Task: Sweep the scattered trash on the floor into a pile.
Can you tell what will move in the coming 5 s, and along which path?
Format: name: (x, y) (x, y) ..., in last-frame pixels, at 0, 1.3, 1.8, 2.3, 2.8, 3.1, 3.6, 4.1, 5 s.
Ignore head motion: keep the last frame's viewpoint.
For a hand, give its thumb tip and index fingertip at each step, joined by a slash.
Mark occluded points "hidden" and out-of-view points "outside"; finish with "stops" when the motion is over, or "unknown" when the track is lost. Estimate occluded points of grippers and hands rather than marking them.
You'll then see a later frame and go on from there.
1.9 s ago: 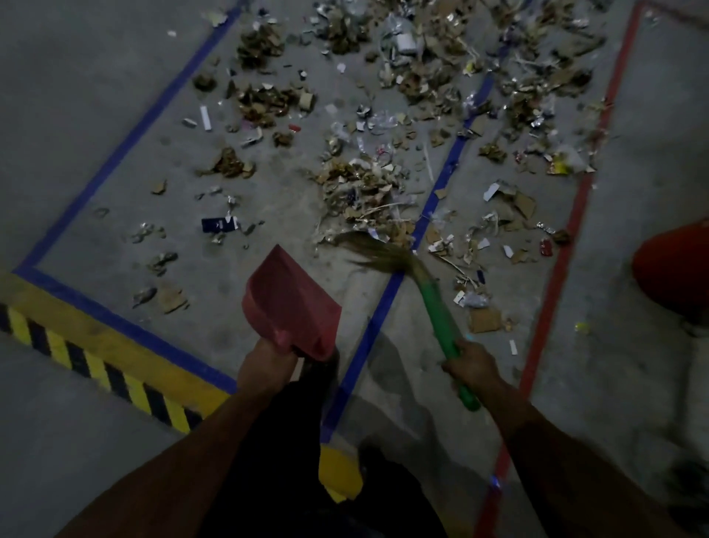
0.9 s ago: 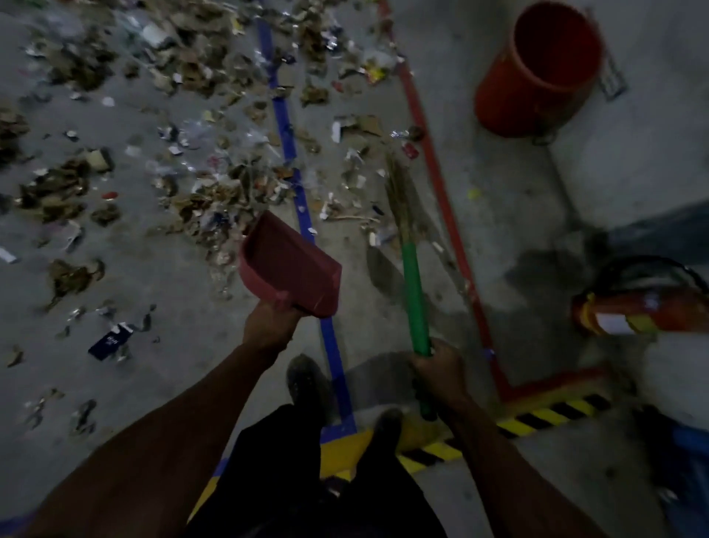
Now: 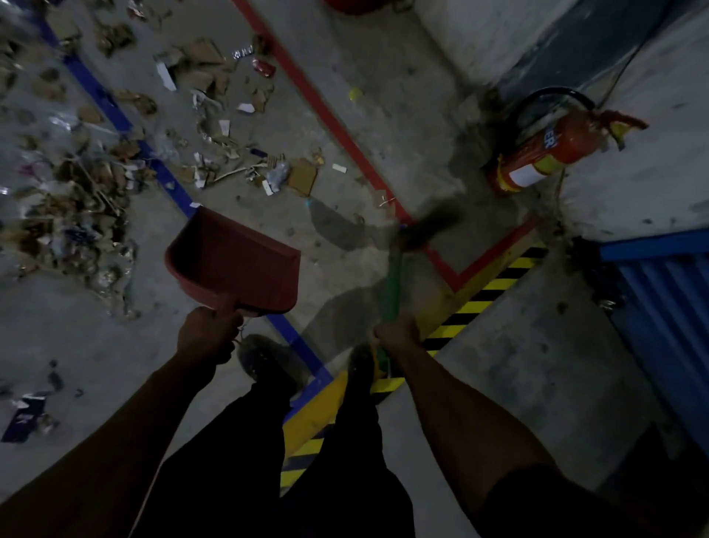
red plastic dustpan: (234, 266) (163, 273) (130, 277) (121, 275) (189, 186) (235, 141) (236, 116) (204, 116) (168, 138)
grass broom with green handle: (393, 272) (286, 224) (286, 226) (227, 201) (394, 134) (443, 119) (356, 75) (301, 32) (210, 38)
cardboard and wrapper scraps: (111, 155) (80, 158) (29, 160) (33, 148) (82, 129) (82, 129) (82, 129) (74, 94) (71, 89)
left hand: (237, 315)/(238, 328) (177, 310)/(179, 339) (153, 322)/(155, 339) (149, 325)/(146, 338) (213, 230)/(208, 241) (254, 180)/(257, 189) (260, 164)/(263, 166) (237, 162)/(241, 168) (218, 173)/(225, 173)
right hand: (377, 328)/(389, 326) (294, 307)/(301, 300) (299, 297)/(307, 293) (260, 273)/(261, 262) (384, 217)/(386, 206) (427, 172)/(436, 170) (362, 129)/(367, 130) (347, 118)/(338, 103) (257, 80)/(259, 78)

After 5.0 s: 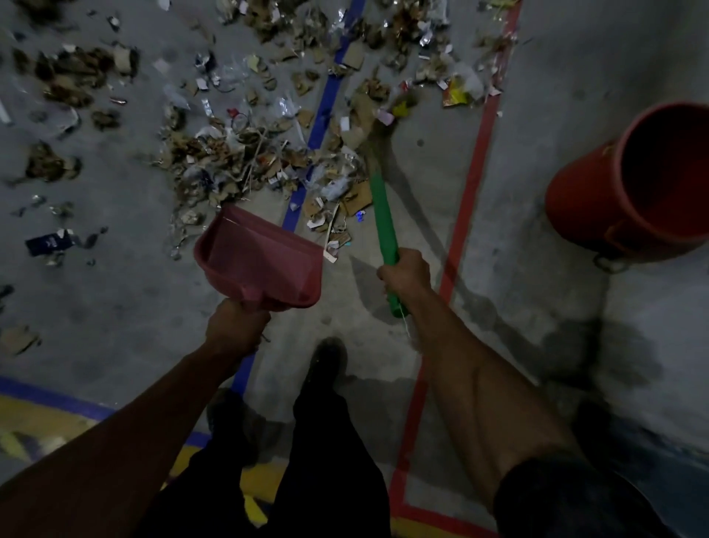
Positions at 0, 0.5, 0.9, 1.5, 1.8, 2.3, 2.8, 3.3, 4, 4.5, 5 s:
red plastic dustpan: (260, 260) (244, 264) (218, 283) (198, 288) (244, 274) (286, 303) (307, 303) (314, 283) (311, 275) (305, 279) (301, 405)
grass broom with green handle: (382, 211) (389, 263) (332, 207) (354, 198) (347, 186) (397, 264) (406, 181) (426, 206) (402, 68) (434, 59) (408, 267)
cardboard and wrapper scraps: (288, 122) (284, 91) (273, 82) (262, 65) (320, 32) (341, 26) (352, 22) (364, 16) outside outside (377, 32)
left hand: (263, 315)/(263, 326) (251, 322)/(252, 330) (229, 339)/(231, 348) (242, 330)/(225, 343) (283, 313)/(282, 330) (334, 328)/(334, 339) (354, 327)/(357, 337) (355, 309)/(357, 318) (353, 304)/(357, 306) (350, 312)/(352, 314) (351, 419)/(342, 423)
right hand: (380, 270)/(388, 263) (375, 352)/(378, 344) (334, 279)/(336, 270) (386, 300)/(383, 271) (444, 256)/(426, 232) (496, 273)/(494, 274) (501, 226)/(488, 217) (519, 236)/(502, 228) (440, 115)/(443, 111) (465, 132)/(467, 127) (493, 322)/(480, 311)

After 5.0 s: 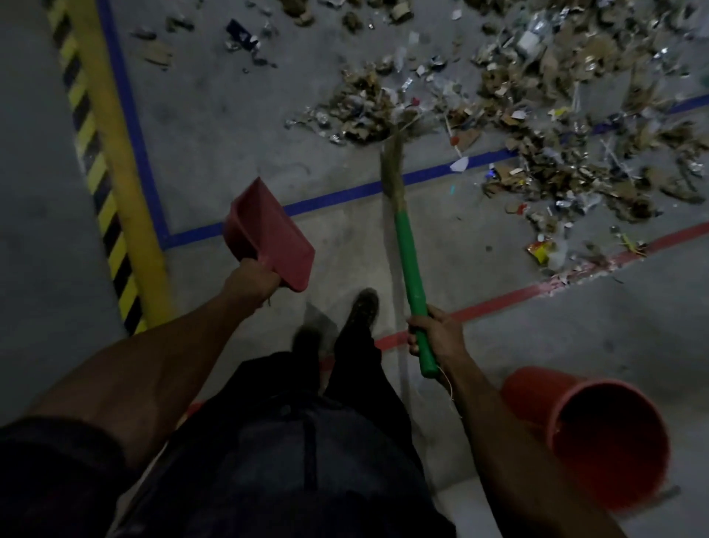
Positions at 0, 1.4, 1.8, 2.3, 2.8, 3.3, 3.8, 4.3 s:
red plastic dustpan: (269, 236) (171, 290) (162, 275) (175, 160) (218, 73) (234, 68) (237, 76) (235, 74)
grass broom with green handle: (407, 244) (312, 278) (292, 218) (293, 122) (383, 50) (382, 43) (393, 77) (357, 95)
cardboard and wrapper scraps: (532, 116) (491, 100) (491, 100) (491, 100) (500, 52) (537, 27) (537, 45) (537, 41)
left hand: (281, 275)/(271, 275) (196, 338)/(183, 337) (194, 312)/(175, 325) (194, 188)/(198, 209) (232, 117)/(230, 119) (243, 104)/(243, 113) (244, 118)/(244, 123) (241, 116)/(240, 118)
right hand: (409, 324)/(410, 313) (347, 338)/(350, 336) (323, 287)/(324, 273) (313, 178)/(314, 176) (378, 97)/(382, 95) (369, 100)/(373, 96) (382, 125)/(386, 124) (346, 148)/(349, 149)

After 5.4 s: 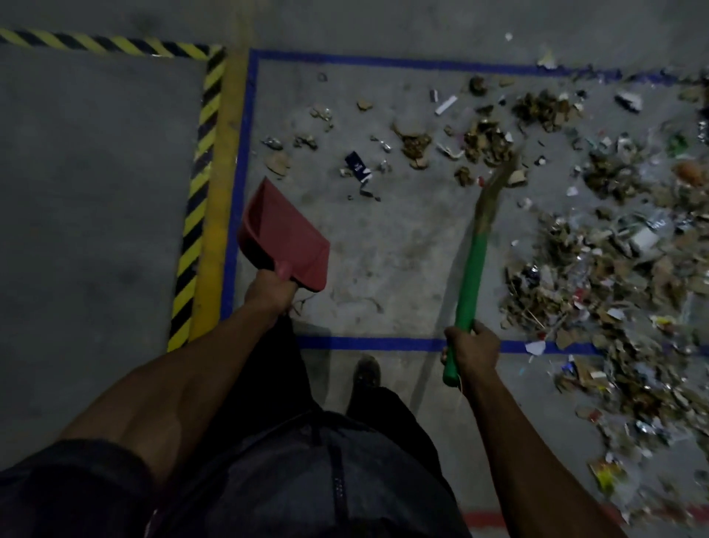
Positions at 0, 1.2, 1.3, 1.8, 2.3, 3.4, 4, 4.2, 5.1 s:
red plastic dustpan: (284, 237) (157, 135) (161, 132) (162, 113) (133, 120) (139, 108) (132, 117) (146, 109) (160, 108)
grass broom with green handle: (475, 261) (223, 117) (239, 112) (282, 94) (169, 89) (234, 49) (195, 34) (265, 42) (215, 76)
cardboard and wrapper scraps: (620, 266) (620, 266) (445, 163) (466, 158) (494, 157) stops
dark blue packet: (358, 166) (358, 166) (358, 166) (384, 173) (401, 189) stops
left hand: (296, 284)/(291, 289) (170, 173)/(155, 174) (171, 170)/(161, 173) (169, 152)/(160, 154) (148, 154)/(140, 165) (153, 137)/(147, 152) (147, 148)/(142, 161) (160, 141)/(157, 155) (168, 147)/(159, 157)
right hand: (448, 332)/(459, 323) (217, 170)/(220, 172) (230, 166)/(233, 166) (267, 144)/(266, 141) (186, 142)/(191, 131) (230, 110)/(235, 99) (195, 80)/(200, 81) (258, 85)/(259, 84) (217, 126)/(220, 125)

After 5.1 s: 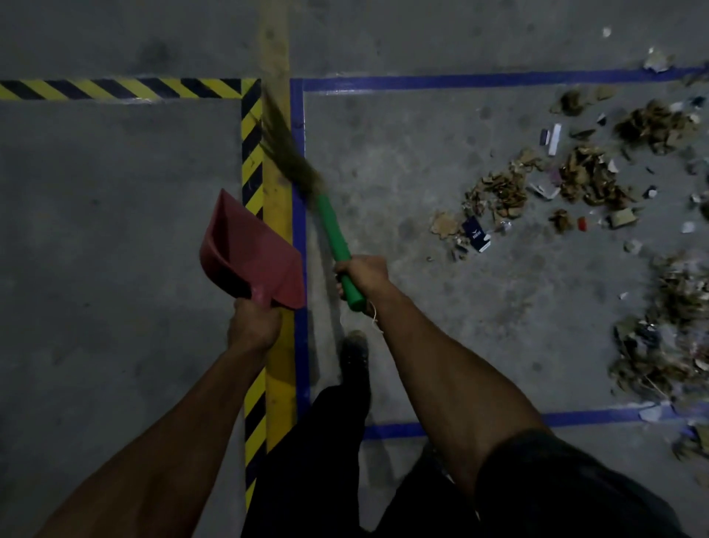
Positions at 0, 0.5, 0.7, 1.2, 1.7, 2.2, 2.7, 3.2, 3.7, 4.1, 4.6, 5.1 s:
red plastic dustpan: (251, 253) (264, 259) (264, 265) (293, 278) (373, 264) (497, 256) (615, 231) (632, 236) (619, 244) (548, 289) (494, 328) (492, 337)
grass broom with green handle: (323, 205) (461, 235) (396, 258) (462, 308) (498, 295) (616, 265) (695, 230) outside outside (638, 348) (700, 370) (577, 383)
cardboard and wrapper scraps: (654, 300) (654, 300) (654, 300) (654, 300) outside outside outside outside outside outside stops
dark blue packet: (476, 234) (476, 234) (476, 234) (476, 234) (476, 234) (476, 234) (530, 210) (582, 232) (637, 256) stops
left hand: (274, 313)/(257, 315) (286, 324)/(271, 320) (286, 335)/(270, 327) (310, 341)/(302, 344) (378, 325)/(374, 336) (508, 309)/(495, 311) (612, 287)/(612, 292) (624, 292)/(629, 298) (608, 304)/(608, 309) (546, 347)/(540, 344) (500, 386)/(488, 381) (491, 393)/(488, 392)
right hand: (333, 274)/(336, 271) (438, 302)/(440, 298) (408, 360)/(417, 332) (478, 406)/(479, 400) (501, 403)/(503, 375) (617, 343)/(620, 341) (696, 289)/(687, 290) outside outside (648, 448)/(637, 408) (671, 454)/(670, 429) (589, 493)/(580, 453)

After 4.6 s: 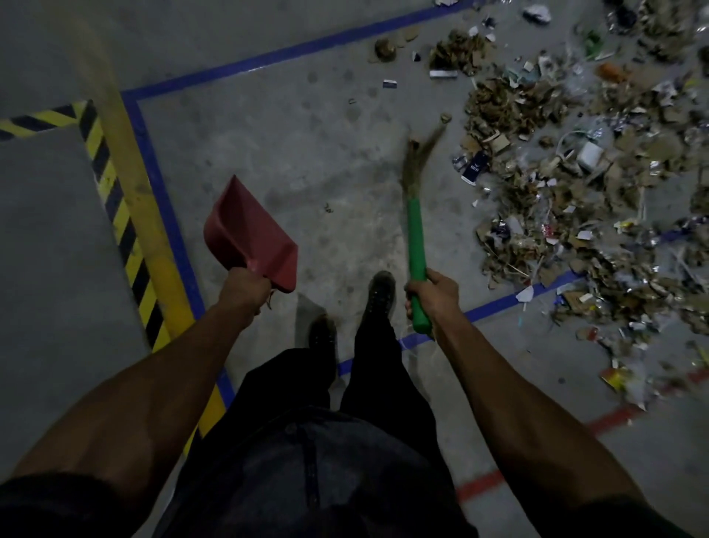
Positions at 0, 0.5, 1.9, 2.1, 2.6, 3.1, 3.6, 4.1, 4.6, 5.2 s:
red plastic dustpan: (250, 237) (249, 245) (242, 231) (234, 233) (222, 224) (240, 137) (299, 15) outside outside outside
grass broom with green handle: (415, 222) (336, 262) (409, 205) (345, 183) (357, 166) (348, 93) outside outside outside outside
cardboard and wrapper scraps: (587, 189) (587, 189) (560, 163) (549, 161) (524, 156) (556, 99) (558, 19) outside outside outside
left hand: (271, 282)/(265, 282) (265, 289)/(265, 290) (261, 274)/(257, 275) (253, 273)/(249, 276) (236, 263)/(237, 273) (252, 184)/(255, 193) (304, 60)/(306, 65) outside outside outside
right hand: (406, 290)/(421, 276) (355, 340)/(362, 317) (391, 265)/(408, 248) (348, 268)/(366, 241) (357, 224)/(359, 221) (351, 171)/(366, 149) (404, 56)/(405, 54) outside outside outside

